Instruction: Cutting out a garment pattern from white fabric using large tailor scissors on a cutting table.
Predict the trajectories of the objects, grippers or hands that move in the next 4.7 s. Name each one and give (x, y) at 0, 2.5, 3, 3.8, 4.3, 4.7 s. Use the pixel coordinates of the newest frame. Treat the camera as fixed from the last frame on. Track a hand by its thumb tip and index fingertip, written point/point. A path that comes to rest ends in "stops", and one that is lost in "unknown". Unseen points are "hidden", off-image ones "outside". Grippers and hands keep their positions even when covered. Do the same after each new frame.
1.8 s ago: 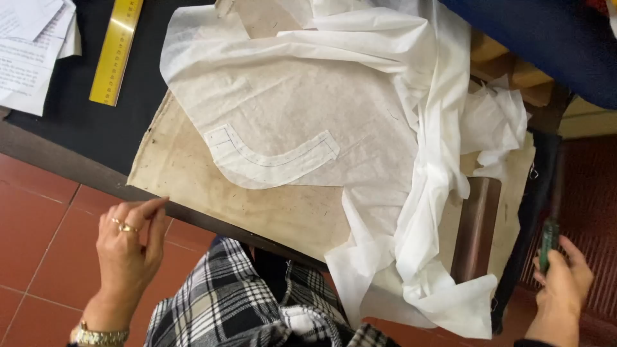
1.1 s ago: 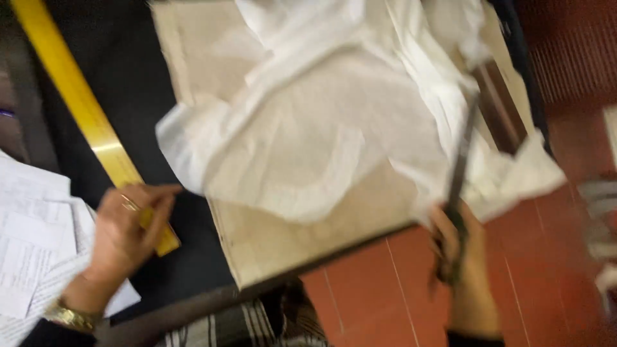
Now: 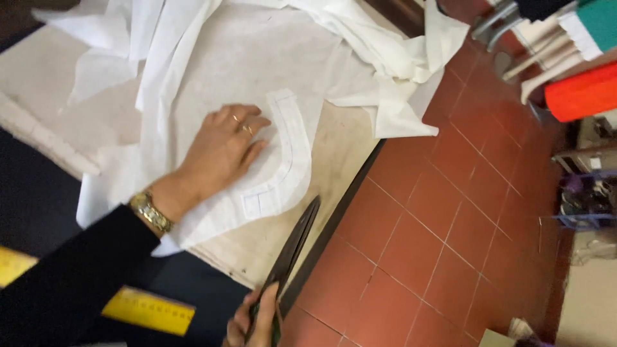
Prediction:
large tailor scissors with green handles: (282, 270) (282, 271) (275, 286) (283, 258) (287, 262) (287, 268)
left hand: (268, 145)/(270, 123) (293, 165)/(304, 134) stops
right hand: (272, 288)/(247, 296) (264, 300)/(273, 302) (233, 320)/(233, 326) (256, 291)/(260, 286) (280, 299)/(278, 282) (284, 304)/(292, 294)

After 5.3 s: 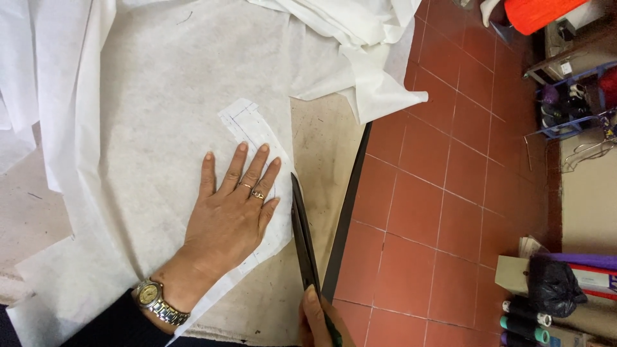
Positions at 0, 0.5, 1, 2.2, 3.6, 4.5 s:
large tailor scissors with green handles: (308, 265) (311, 263) (316, 253) (314, 232) (319, 212) (312, 194)
left hand: (276, 202)/(278, 161) (275, 204)/(277, 162) (273, 206)/(270, 161) (272, 206)/(262, 159) (271, 206)/(259, 159) (269, 205)/(257, 157)
right hand: (316, 295)/(284, 281) (316, 288)/(280, 278) (323, 259)/(282, 255) (291, 240)/(274, 227) (332, 270)/(315, 242) (304, 205)/(308, 228)

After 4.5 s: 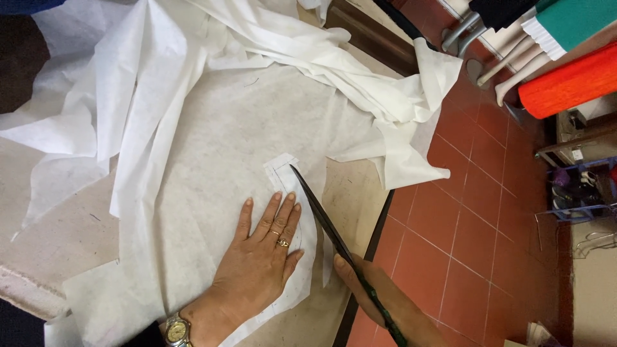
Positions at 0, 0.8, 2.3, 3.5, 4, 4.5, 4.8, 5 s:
large tailor scissors with green handles: (341, 248) (338, 240) outside (430, 189) (433, 191) (432, 165) (410, 161) (389, 147)
left hand: (302, 252)/(300, 206) (302, 255)/(299, 208) (316, 260)/(308, 214) (354, 323)/(348, 305) (359, 281)/(351, 272) (351, 273)/(344, 260) (337, 308)/(328, 299) (339, 310)/(328, 303)
right hand: (334, 257)/(332, 279) (329, 250)/(335, 277) outside (436, 201)/(453, 210) (473, 201)/(446, 204) (453, 171)/(452, 194) (433, 158)/(443, 176) (407, 144)/(410, 163)

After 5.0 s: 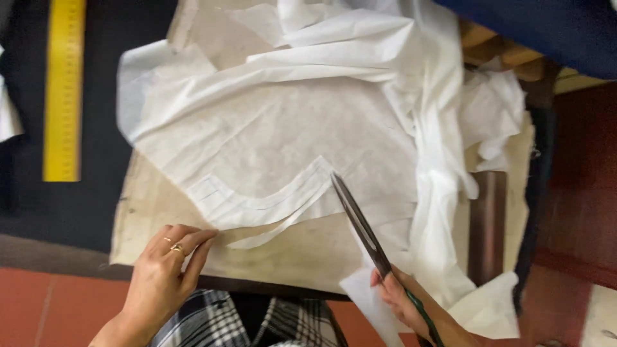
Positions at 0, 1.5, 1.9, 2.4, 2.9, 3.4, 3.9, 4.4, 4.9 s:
large tailor scissors with green handles: (379, 257) (363, 309) (350, 294) (345, 284) (357, 255) (356, 246) (355, 242) (355, 245) (386, 292)
left hand: (210, 244)/(215, 231) (232, 211)/(241, 181) (243, 202)/(256, 178) (233, 197)/(248, 169) (283, 189)/(299, 172) (281, 185)/(297, 170) (269, 181)/(282, 168) (266, 192)/(282, 175) (271, 238)/(290, 221)
right hand: (389, 272)/(372, 288) (378, 331)/(349, 344) (357, 310)/(335, 318) (344, 300)/(328, 310) (347, 292)/(360, 268) (358, 275)/(360, 265) (362, 284)/(358, 261) (350, 290)/(354, 266) (411, 313)/(377, 334)

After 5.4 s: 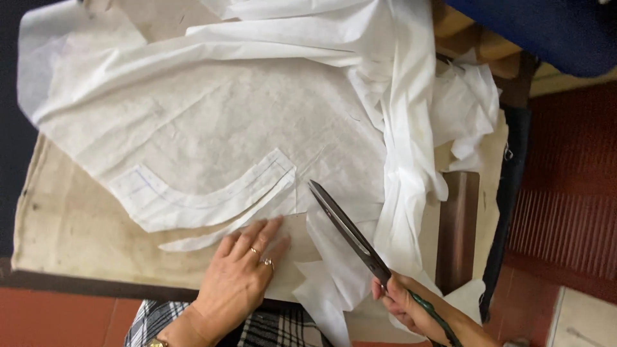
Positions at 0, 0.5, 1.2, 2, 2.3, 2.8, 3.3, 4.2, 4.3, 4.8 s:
large tailor scissors with green handles: (376, 264) (376, 242) (370, 240) (364, 234) (361, 229) (361, 227) (362, 224) (360, 219) stops
left hand: (270, 262)/(284, 236) (274, 246)/(286, 215) (280, 242)/(275, 207) (279, 242)/(276, 211) (284, 227)/(278, 195) (290, 205)/(278, 167) (290, 203)/(277, 167) (280, 197)/(277, 166) stops
right hand: (388, 277)/(374, 304) (394, 252)/(377, 278) (392, 250)/(376, 279) (382, 245)/(366, 269) (377, 241)/(367, 267) (382, 242)/(373, 266) (380, 238)/(374, 261) (374, 235)/(382, 256) (373, 236)/(381, 256) (374, 235)/(374, 251)

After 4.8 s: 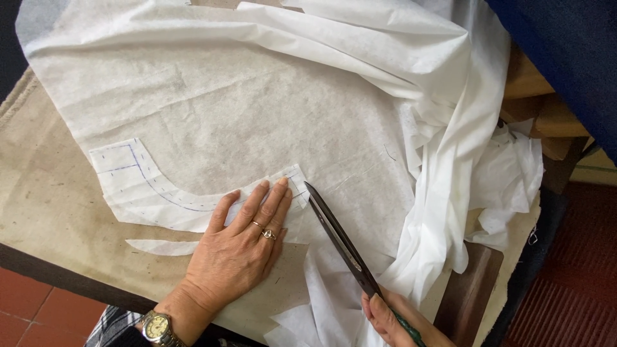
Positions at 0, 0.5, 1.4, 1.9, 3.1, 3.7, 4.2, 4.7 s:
large tailor scissors with green handles: (360, 270) (357, 266) (355, 264) (352, 258) (350, 254) (358, 292) (356, 316) (369, 293)
thin white fabric offcut strip: (189, 248) (189, 248) (189, 248) (189, 248) (189, 248) (189, 248) (182, 246) (207, 258)
left hand: (282, 228)/(290, 191) (281, 229)/(289, 192) (280, 228)/(288, 191) (280, 228)/(288, 191) (279, 231)/(288, 191) (286, 239)/(292, 202) (272, 237)/(269, 231) (106, 323)/(100, 310)
right hand: (372, 295)/(366, 312) (362, 293)/(365, 314) (361, 292)/(355, 306) (353, 284)/(340, 283) (351, 280)/(344, 280) (371, 327)/(368, 345) outside (392, 340)/outside

